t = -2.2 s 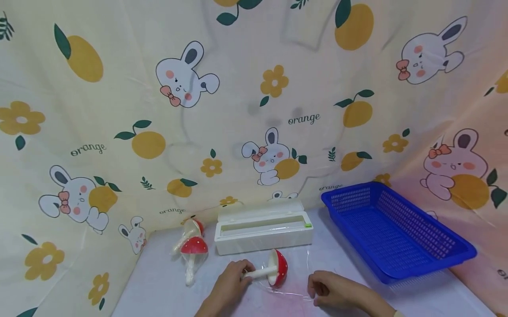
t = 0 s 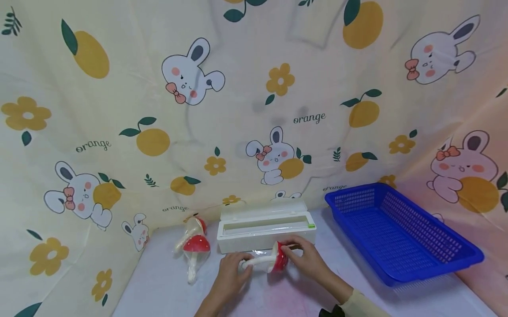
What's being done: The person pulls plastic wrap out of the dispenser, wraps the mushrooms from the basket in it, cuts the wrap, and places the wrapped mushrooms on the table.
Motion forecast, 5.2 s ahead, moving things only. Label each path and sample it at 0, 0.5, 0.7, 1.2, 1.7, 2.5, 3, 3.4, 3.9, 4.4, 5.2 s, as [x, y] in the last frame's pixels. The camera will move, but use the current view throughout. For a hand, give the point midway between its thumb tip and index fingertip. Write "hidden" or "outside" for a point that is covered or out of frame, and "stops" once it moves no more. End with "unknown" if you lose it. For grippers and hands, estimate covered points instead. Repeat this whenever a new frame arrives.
red-capped toy mushroom: [272, 258] [270, 251] [270, 248] [269, 238] [267, 228] [264, 205] [263, 195] [263, 188] [263, 182] [263, 179] [263, 190]
clear plastic wrap sheet: [271, 256] [268, 250] [269, 247] [266, 239] [265, 230] [262, 212] [261, 206] [261, 201] [261, 198] [260, 196] [261, 203]
left hand: [257, 263] [255, 252] [255, 249] [256, 244] [253, 231] [251, 209] [250, 198] [250, 191] [249, 185] [247, 181] [246, 193]
right hand: [285, 245] [283, 247] [283, 248] [280, 235] [279, 225] [277, 203] [276, 193] [276, 187] [276, 181] [276, 177] [276, 188]

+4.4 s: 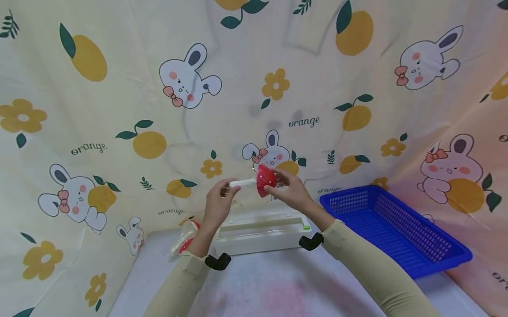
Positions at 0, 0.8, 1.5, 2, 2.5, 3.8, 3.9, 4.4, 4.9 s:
red-capped toy mushroom: [259, 181] [259, 192] [262, 231] [266, 261] [266, 260] [265, 248] [264, 246] [262, 237] [259, 227]
clear plastic wrap sheet: [256, 198] [257, 205] [258, 230] [266, 250] [265, 252] [262, 246] [262, 244] [258, 238] [255, 228]
left hand: [244, 183] [243, 195] [246, 234] [252, 264] [254, 264] [250, 246] [250, 245] [249, 239] [244, 230]
right hand: [271, 179] [272, 189] [275, 227] [279, 257] [279, 256] [276, 247] [276, 245] [273, 233] [271, 223]

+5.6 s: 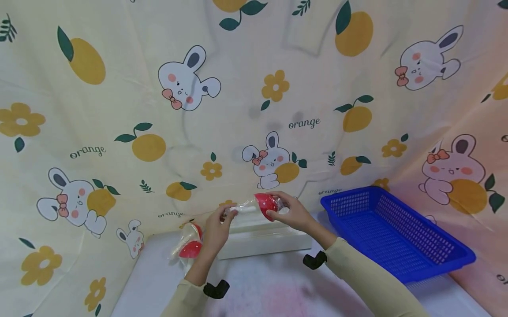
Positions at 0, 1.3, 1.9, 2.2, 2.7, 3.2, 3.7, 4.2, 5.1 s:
red-capped toy mushroom: [260, 207] [261, 221] [264, 259] [265, 264] [266, 264] [265, 263] [265, 264] [271, 263] [271, 263]
clear plastic wrap sheet: [255, 211] [254, 223] [258, 254] [261, 259] [265, 261] [265, 259] [265, 261] [283, 260] [283, 260]
left hand: [242, 209] [244, 225] [250, 264] [252, 270] [253, 271] [253, 271] [253, 271] [259, 253] [287, 229]
right hand: [271, 203] [274, 217] [278, 255] [279, 261] [279, 261] [276, 260] [280, 260] [305, 240] [310, 228]

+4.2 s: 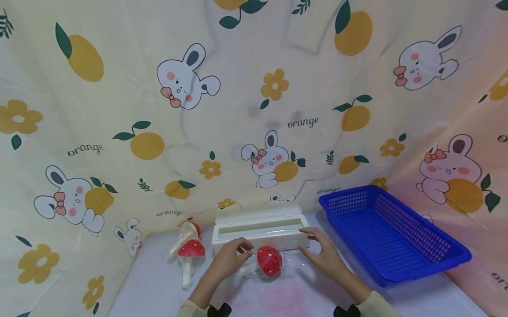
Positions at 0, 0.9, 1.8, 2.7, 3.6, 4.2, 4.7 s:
left hand: [257, 251] [285, 228] [306, 226] [309, 229] [306, 229] [299, 230] [289, 232]
right hand: [303, 238] [309, 227] stops

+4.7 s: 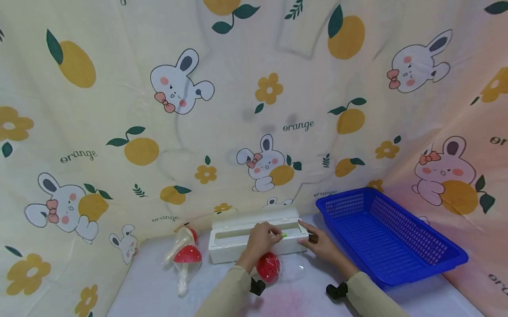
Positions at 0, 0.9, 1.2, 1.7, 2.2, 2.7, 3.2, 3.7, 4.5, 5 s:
clear plastic wrap sheet: [278, 267] [278, 267] [278, 267] [278, 267] [278, 267] [278, 267] [278, 267] [278, 267] [262, 266] [265, 267]
left hand: [286, 235] [261, 239] [251, 240] [228, 243] [217, 245] [227, 242] [232, 247] [237, 255] [254, 278] [253, 272]
right hand: [303, 230] [304, 230] [304, 229] [303, 229] [305, 229] [302, 229] [301, 235] [301, 243] [287, 268] [284, 264]

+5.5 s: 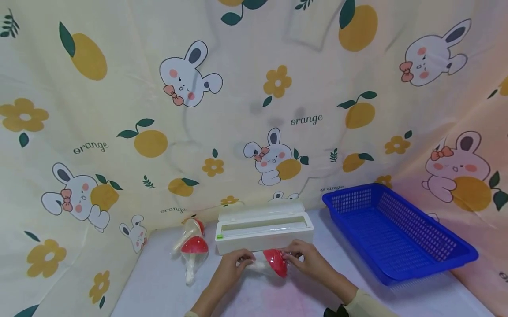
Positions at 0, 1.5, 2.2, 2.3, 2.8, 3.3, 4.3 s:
left hand: [259, 260] [261, 266] [257, 262] [256, 261] [260, 265] [262, 270] [261, 261]

